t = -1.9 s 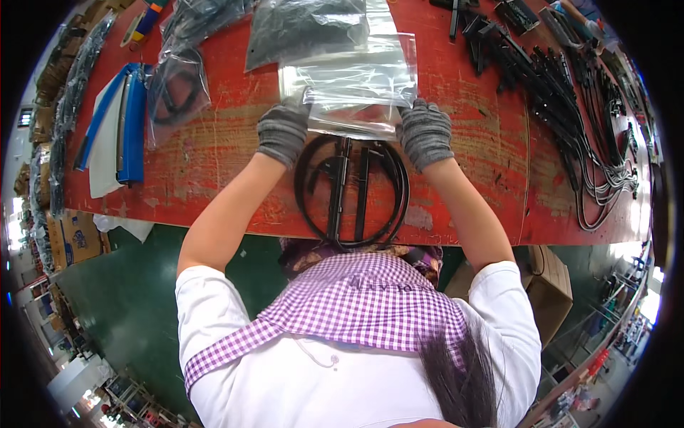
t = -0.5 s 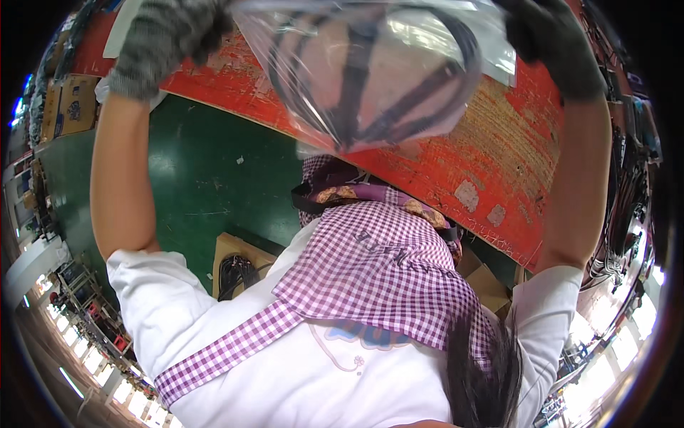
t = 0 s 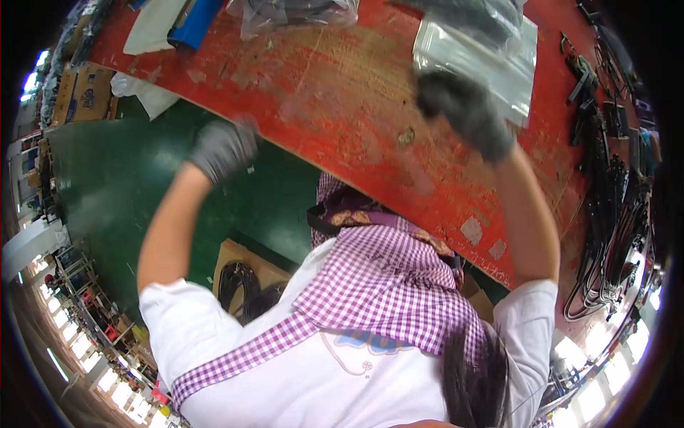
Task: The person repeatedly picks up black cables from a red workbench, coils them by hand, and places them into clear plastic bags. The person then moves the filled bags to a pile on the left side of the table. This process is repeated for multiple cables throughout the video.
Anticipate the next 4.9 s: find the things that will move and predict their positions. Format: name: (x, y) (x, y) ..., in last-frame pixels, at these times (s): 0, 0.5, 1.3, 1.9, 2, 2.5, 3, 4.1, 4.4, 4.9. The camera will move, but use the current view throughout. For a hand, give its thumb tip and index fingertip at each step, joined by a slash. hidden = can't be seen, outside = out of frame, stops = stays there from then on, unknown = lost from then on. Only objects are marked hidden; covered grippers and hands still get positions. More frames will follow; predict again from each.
black cable with clamp: hidden hidden hidden hidden hidden hidden hidden (529, 222) (534, 203) (457, 125)
left hand: (247, 154)/(243, 150) (312, 272)/(310, 260) (308, 242)/(307, 232) (312, 241)/(311, 232) (312, 241)/(310, 232) (444, 214)/(442, 203) (503, 138)/(508, 138) (549, 227)/(537, 218) (542, 210)/(519, 217) (343, 46)/(365, 21)
right hand: (423, 94)/(414, 85) (445, 301)/(444, 297) (434, 280)/(434, 277) (440, 265)/(440, 263) (439, 266)/(438, 264) (500, 274)/(494, 272) (491, 196)/(486, 182) (465, 243)/(470, 233) (524, 212)/(544, 198) (503, 238)/(510, 241)

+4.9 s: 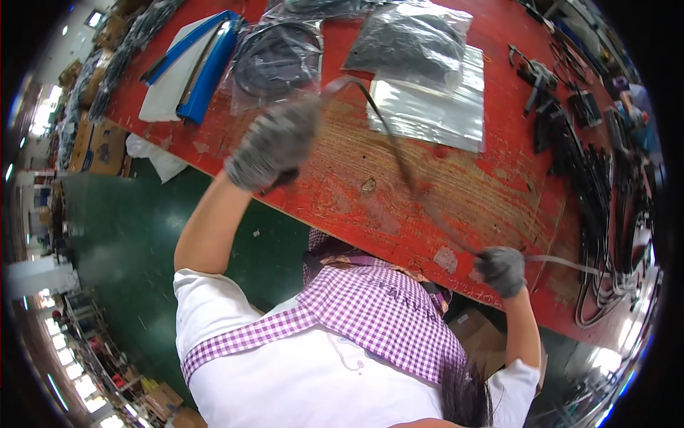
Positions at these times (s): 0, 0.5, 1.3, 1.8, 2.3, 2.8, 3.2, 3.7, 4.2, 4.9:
black cable with clamp: (401, 166) (322, 134) (462, 191) (468, 198) (416, 207) (423, 199) (417, 208) (417, 208) (406, 208) (401, 209)
black brush tool: hidden hidden hidden hidden hidden hidden hidden (560, 128) (419, 213) (406, 212)
left hand: (298, 121)/(307, 100) (211, 90)/(217, 113) (425, 135)/(405, 167) (428, 263)/(419, 241) (386, 180)/(376, 145) (398, 189)/(399, 153) (386, 199)/(385, 167) (387, 197)/(383, 167) (385, 200)/(383, 166) (383, 208)/(382, 174)
right hand: (478, 261)/(487, 262) (515, 212)/(520, 215) (472, 165)/(483, 163) (512, 171)/(462, 157) (428, 207)/(439, 188) (428, 191)/(430, 164) (511, 158)/(514, 152) (553, 146)/(551, 148) (405, 250)/(423, 222) (401, 231)/(421, 204)

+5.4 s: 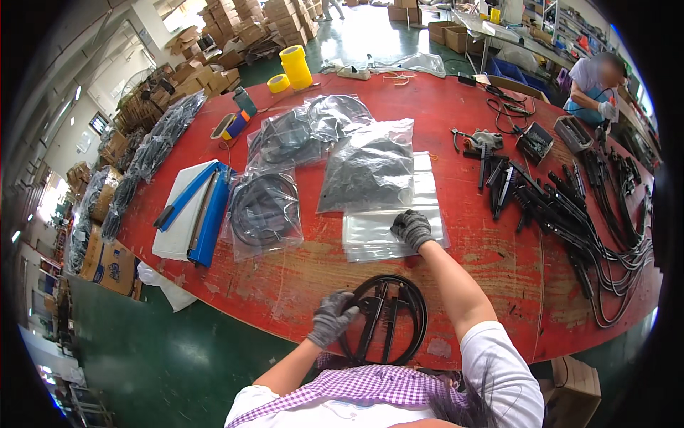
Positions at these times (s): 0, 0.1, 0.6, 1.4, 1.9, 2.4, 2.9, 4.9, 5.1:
black cable with clamp: (383, 320) (270, 213) stops
clear plastic bag: (390, 230) (390, 230) (391, 232) (386, 223) (394, 239) (395, 238) (373, 309) (268, 216) (268, 216)
black cable with clamp: hidden hidden hidden hidden hidden hidden hidden (573, 259) (582, 278)
left hand: (356, 309)/(351, 294) (346, 304)/(344, 292) (369, 281)/(374, 274) (374, 253)/(370, 247) (370, 239)/(374, 232) (350, 266)/(365, 250) (330, 360)/(332, 354) (393, 328)/(395, 327) (390, 327)/(393, 325)
right hand: (393, 229)/(397, 224) (392, 229)/(396, 224) (393, 235)/(397, 229) (388, 200)/(394, 201) (400, 250)/(396, 241) (434, 281)/(431, 264) (414, 362)/(400, 351) (566, 235)/(567, 229) (565, 257)/(566, 252)

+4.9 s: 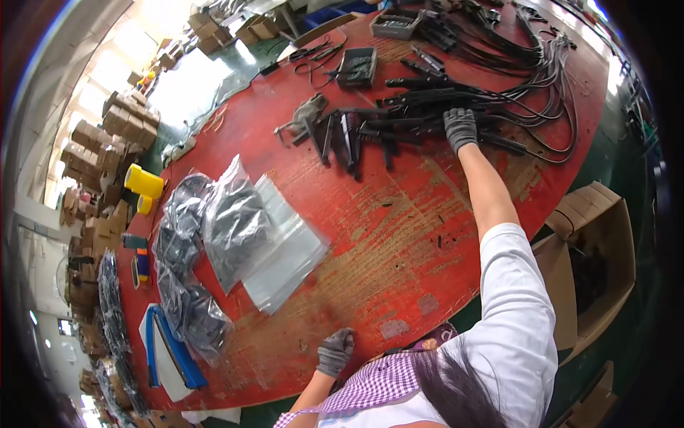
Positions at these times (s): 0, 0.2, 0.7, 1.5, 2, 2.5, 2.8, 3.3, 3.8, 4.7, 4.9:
black cable with clamp: (476, 133) (502, 142) (448, 272) (372, 363) (274, 392) (291, 395) (312, 347) (311, 350) (307, 346) (300, 355) (294, 362)
black brush tool: hidden hidden hidden hidden hidden hidden hidden hidden hidden (309, 349) (299, 366)
left hand: (349, 336)/(351, 332) (346, 337)/(348, 333) (383, 284)/(391, 285) (264, 334)/(279, 347) (219, 338)/(240, 343) (260, 351)/(281, 357) (376, 370)/(364, 362) (329, 334)/(300, 319) (326, 340)/(301, 328) (333, 344)/(309, 328) (334, 343)/(310, 327)
right hand: (448, 120)/(446, 113) (462, 142)/(460, 137) (343, 359)/(338, 351) (299, 348)/(308, 332) (338, 343)/(346, 329) (310, 286)/(314, 308) (353, 298)/(359, 289) (358, 306)/(342, 292) (358, 225)/(353, 204) (355, 354)/(361, 333) (296, 275)/(295, 268)

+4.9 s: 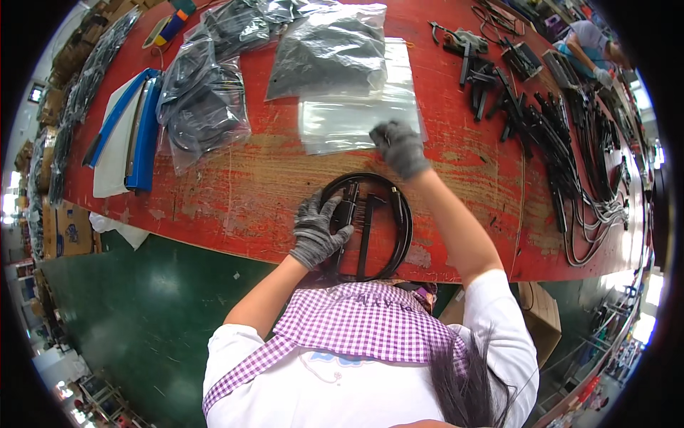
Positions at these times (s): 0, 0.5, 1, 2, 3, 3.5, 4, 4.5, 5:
black cable with clamp: (361, 227) (354, 231) (366, 236) (366, 236) (366, 236) (313, 240) (210, 37) (233, 30) (233, 30)
clear plastic bag: (358, 120) (357, 122) (346, 119) (361, 128) (338, 217) (320, 230) (208, 38) (232, 32) (232, 32)
left hand: (349, 230)/(338, 196) (326, 188)/(325, 180) (346, 152)/(347, 152) (331, 149)/(341, 137) (305, 290)/(303, 279) (186, 248)/(189, 236) (123, 112)/(122, 106) (339, 215)/(343, 209) (356, 217)/(359, 212)
right hand: (373, 138)/(375, 131) (355, 117)/(360, 112) (353, 104)/(360, 103) (393, 142)/(394, 128) (390, 282)/(377, 271) (442, 200)/(416, 181) (260, 57)/(256, 47) (505, 161)/(505, 160) (548, 213)/(550, 207)

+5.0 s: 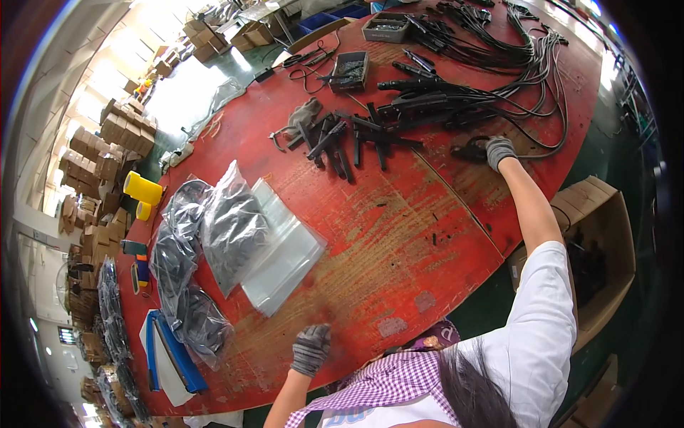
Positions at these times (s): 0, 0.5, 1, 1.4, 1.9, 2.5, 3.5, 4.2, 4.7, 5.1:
black cable with clamp: (513, 155) (402, 247) (302, 281) (299, 335) (226, 335) (273, 345) (324, 341) (319, 343) (319, 343) (312, 349)
black brush tool: hidden hidden hidden hidden hidden hidden hidden (407, 129) (343, 277) (332, 340)
left hand: (328, 333)/(328, 328) (379, 279)/(382, 279) (194, 361)/(201, 369) (278, 349)/(292, 354) (194, 346)/(209, 356) (304, 357)/(309, 346) (335, 334)/(306, 316) (316, 346)/(292, 338) (318, 344)/(294, 337) (297, 335)/(285, 330)
right hand: (489, 153)/(487, 145) (349, 368)/(339, 366) (413, 245)/(424, 240) (302, 353)/(304, 336) (372, 272)/(380, 266) (309, 264)/(302, 287) (335, 304)/(327, 288) (405, 145)/(410, 129) (365, 304)/(363, 292) (343, 364)/(339, 328)

